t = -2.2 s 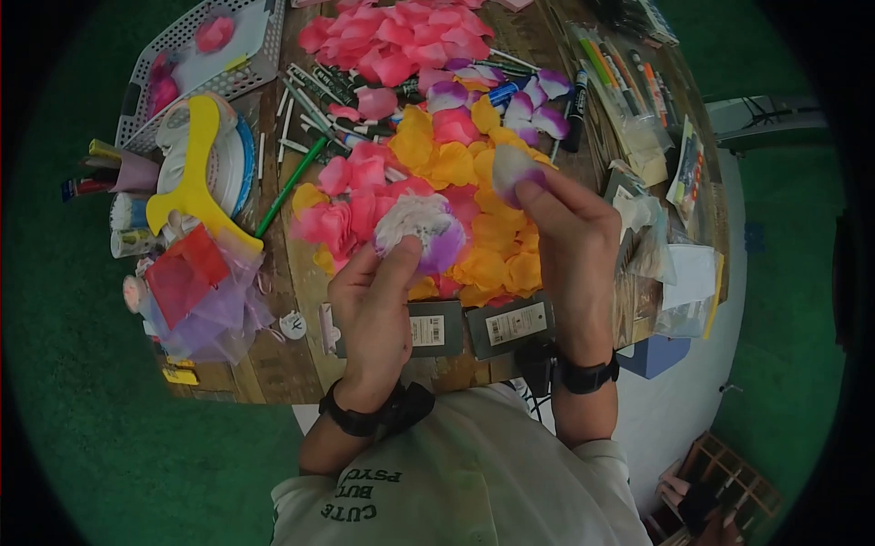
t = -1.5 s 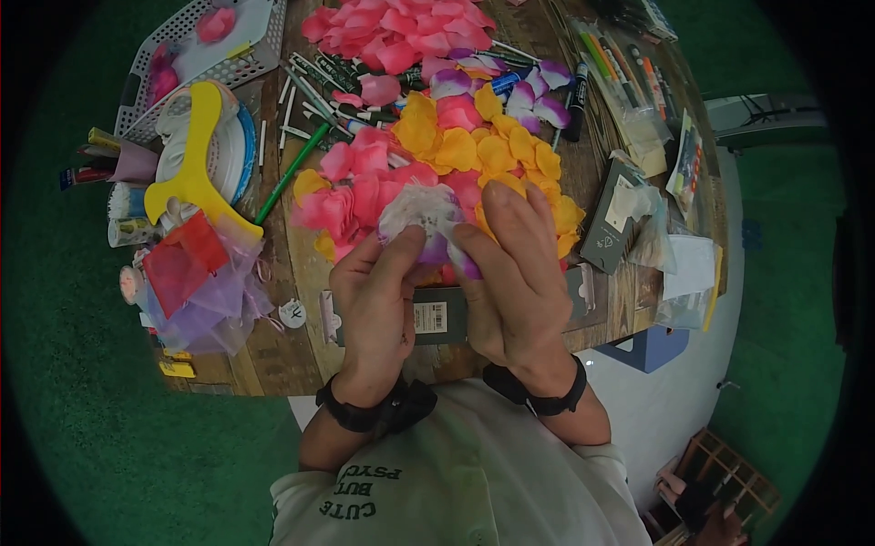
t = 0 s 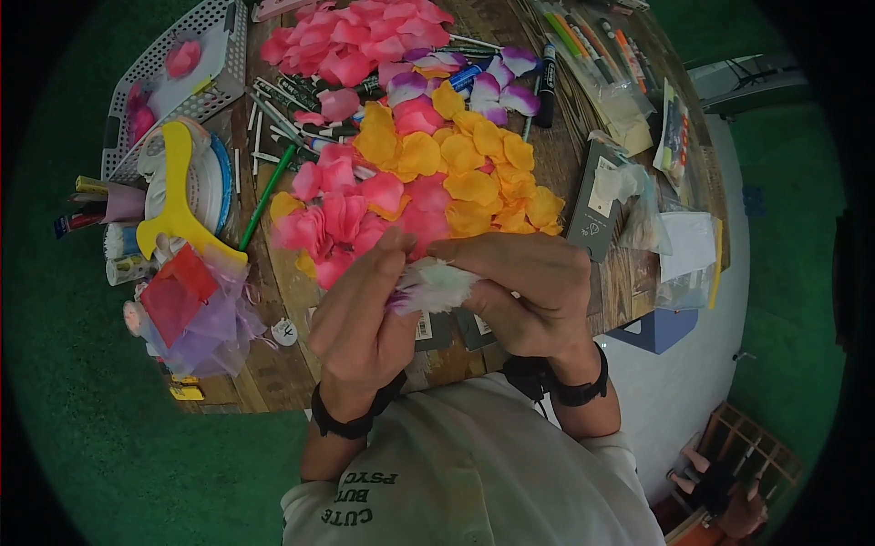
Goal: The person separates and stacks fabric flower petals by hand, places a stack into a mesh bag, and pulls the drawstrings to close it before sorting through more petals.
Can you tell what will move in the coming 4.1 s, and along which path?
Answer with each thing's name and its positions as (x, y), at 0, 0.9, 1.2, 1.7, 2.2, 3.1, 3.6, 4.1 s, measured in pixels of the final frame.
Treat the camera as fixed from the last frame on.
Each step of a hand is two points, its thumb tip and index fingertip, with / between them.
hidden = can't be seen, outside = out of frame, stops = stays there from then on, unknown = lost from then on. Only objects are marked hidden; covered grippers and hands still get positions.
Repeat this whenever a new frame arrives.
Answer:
stack of purple and white fabric petals: (432, 287) (442, 311) (440, 308) (424, 285) (416, 261) (395, 242) (399, 240) (420, 260)
purple and white fabric petal: (520, 101) (520, 101) (520, 101) (520, 101) (520, 101) (523, 104) (412, 249) hidden
left hand: (406, 286)/(392, 241) (425, 318)/(423, 303) (413, 309)/(413, 283) (409, 295)/(384, 232) (407, 271)/(413, 252) (384, 250)/(392, 235) (396, 247)/(409, 234) (404, 268)/(420, 248)
right hand: (459, 294)/(449, 251) (476, 284)/(450, 271) (462, 293)/(441, 269) (455, 299)/(439, 257) (491, 224)/(486, 195) (540, 107)/(541, 94) (442, 252)/(422, 224) (442, 254)/(437, 213)

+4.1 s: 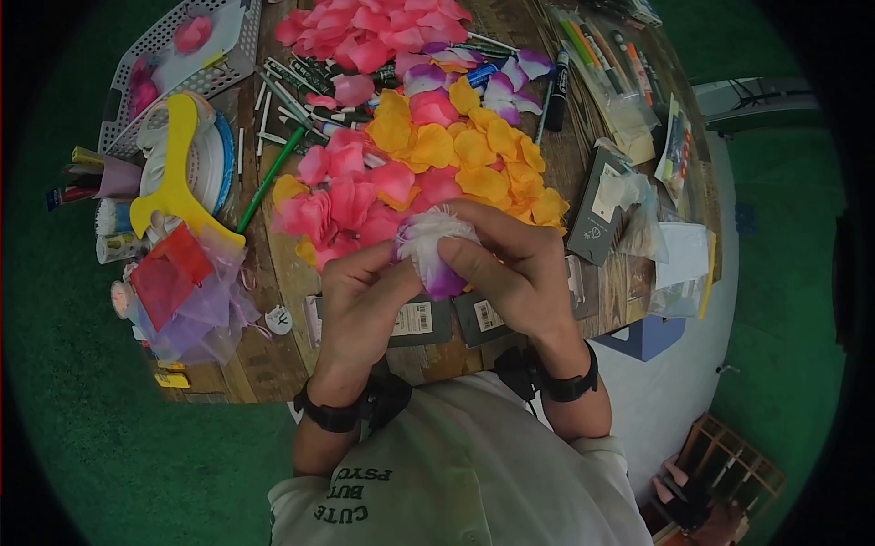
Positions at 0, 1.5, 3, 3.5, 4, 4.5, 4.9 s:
stack of purple and white fabric petals: (435, 250) (414, 236) (439, 245) (422, 237) (407, 218) (408, 217) (397, 224)
purple and white fabric petal: (533, 64) (541, 67) (451, 230) hidden hidden hidden hidden
purple and white fabric petal: (498, 91) (498, 91) (498, 91) (503, 92) (509, 93) (427, 253) (414, 235)
left hand: (419, 257)/(434, 239) (401, 240)/(409, 225) (432, 256)/(440, 241) (410, 245)/(417, 231) (395, 232)/(401, 214) (396, 235)/(405, 213) (387, 238)/(398, 211)
right hand: (457, 245)/(455, 205) (554, 75)/(553, 61) (472, 236)/(466, 209) (512, 79)/(492, 55) (544, 96)/(532, 85) (474, 237)/(456, 217) (442, 228)/(438, 211)

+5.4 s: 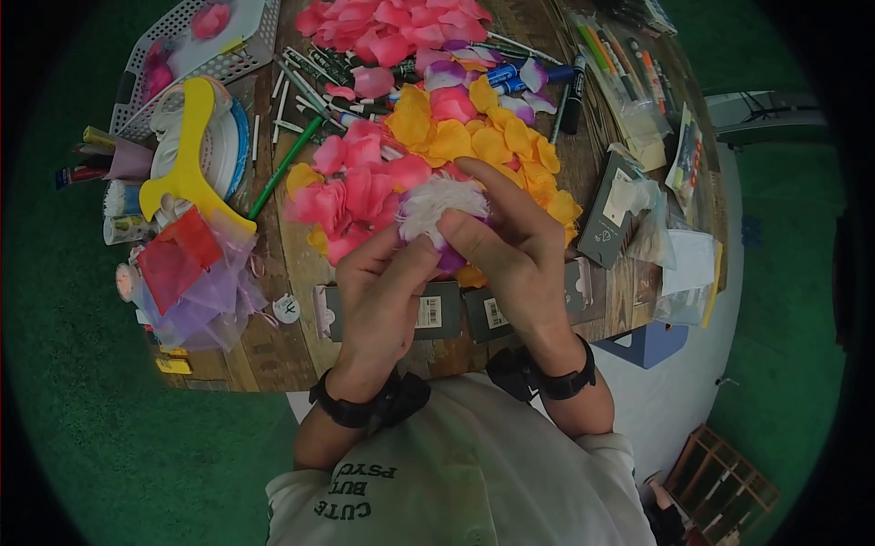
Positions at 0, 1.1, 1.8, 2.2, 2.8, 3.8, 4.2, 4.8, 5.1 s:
stack of purple and white fabric petals: (442, 218) (452, 268) (451, 253) (457, 262) (461, 256) (414, 216) (421, 195) (440, 222) (444, 228)
purple and white fabric petal: (533, 75) (533, 75) (533, 75) (533, 75) (533, 75) (526, 76) (482, 187) (442, 232) hidden
left hand: (422, 240)/(439, 212) (426, 266)/(413, 221) (427, 278)/(413, 248) (435, 286)/(428, 255) (455, 285)/(455, 237) (401, 229)/(410, 222) (409, 204)/(419, 195) (421, 233)/(435, 229) (434, 240)/(444, 223)
right hand: (446, 230)/(460, 167) (469, 277)/(453, 226) (468, 282)/(456, 227) (475, 280)/(460, 230) (479, 266)/(465, 231) (542, 70)/(535, 61) (520, 182)/(503, 159) (467, 225)/(473, 181) (473, 231)/(476, 197)

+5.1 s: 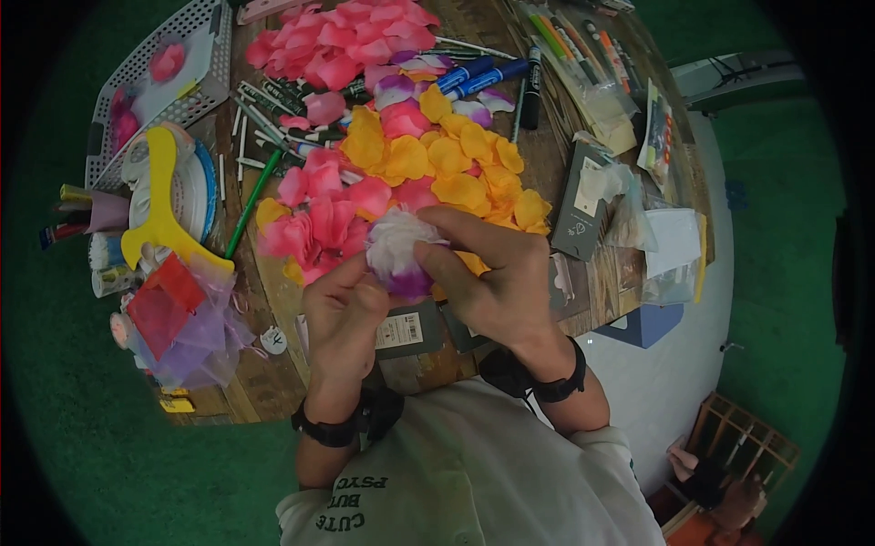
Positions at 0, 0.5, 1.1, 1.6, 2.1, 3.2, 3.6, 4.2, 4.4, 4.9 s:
stack of purple and white fabric petals: (402, 251) (392, 239) (391, 240) (387, 235) (379, 242) (395, 250) (428, 274) (432, 274) (424, 271) (414, 279)
purple and white fabric petal: (498, 100) (498, 100) (468, 154) (428, 229) (448, 252) (403, 250) hidden hidden hidden hidden
left hand: (391, 266)/(401, 246) (375, 258)/(380, 234) (375, 257)/(381, 235) (381, 246)/(390, 231) (366, 256)/(376, 243) (380, 271)/(393, 248) (409, 297)/(418, 276) (413, 284)/(425, 267) (406, 283)/(417, 262) (399, 302)/(396, 264)
right hand: (432, 250)/(430, 215) (504, 140)/(505, 119) (512, 100)/(511, 80) (429, 256)/(437, 160) (450, 266)/(444, 217) (417, 266)/(426, 196) (424, 279)/(417, 233) (442, 282)/(434, 236) (436, 276)/(425, 230) (448, 284)/(443, 246)

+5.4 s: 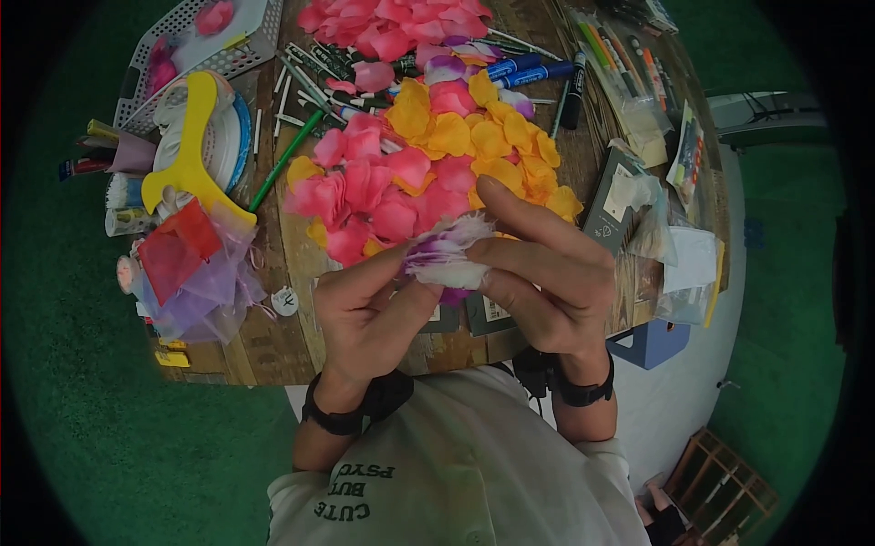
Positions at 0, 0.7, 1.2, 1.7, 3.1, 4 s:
left hand: (428, 285)/(433, 240) (424, 276)/(432, 236) (420, 272)/(434, 234) (390, 242)/(425, 238) (404, 267)/(436, 245) (372, 239)/(424, 247)
right hand: (490, 274)/(482, 245) (482, 271)/(479, 231) (477, 284)/(462, 242) (484, 270)/(462, 244) (470, 271)/(468, 227) (482, 276)/(468, 251)

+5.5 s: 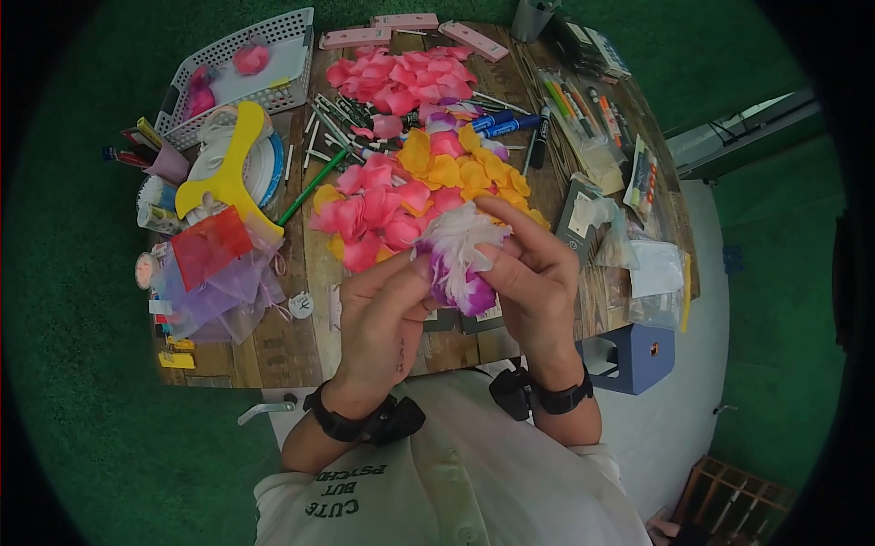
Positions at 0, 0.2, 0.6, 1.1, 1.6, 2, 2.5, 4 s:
stack of purple and white fabric petals: (461, 255) (461, 265) (380, 306) (431, 296) (448, 239) (453, 209) (385, 205) (416, 188)
pile of yellow fabric petals: (472, 171) (472, 171) (472, 171) (472, 171) (472, 171) (472, 171) (474, 179) (462, 154)
left hand: (413, 262)/(445, 240) (412, 280)/(439, 252) (274, 294)/(347, 206) (405, 329)/(386, 212) (435, 252)/(439, 226) (443, 226)/(441, 220) (376, 203)/(380, 210) (395, 195)/(405, 178)
right hand: (482, 253)/(474, 205) (481, 267)/(480, 223) (400, 322)/(402, 281) (453, 301)/(453, 259) (474, 243)/(471, 214) (485, 209)/(483, 183) (424, 213)/(423, 174) (442, 182)/(427, 167)

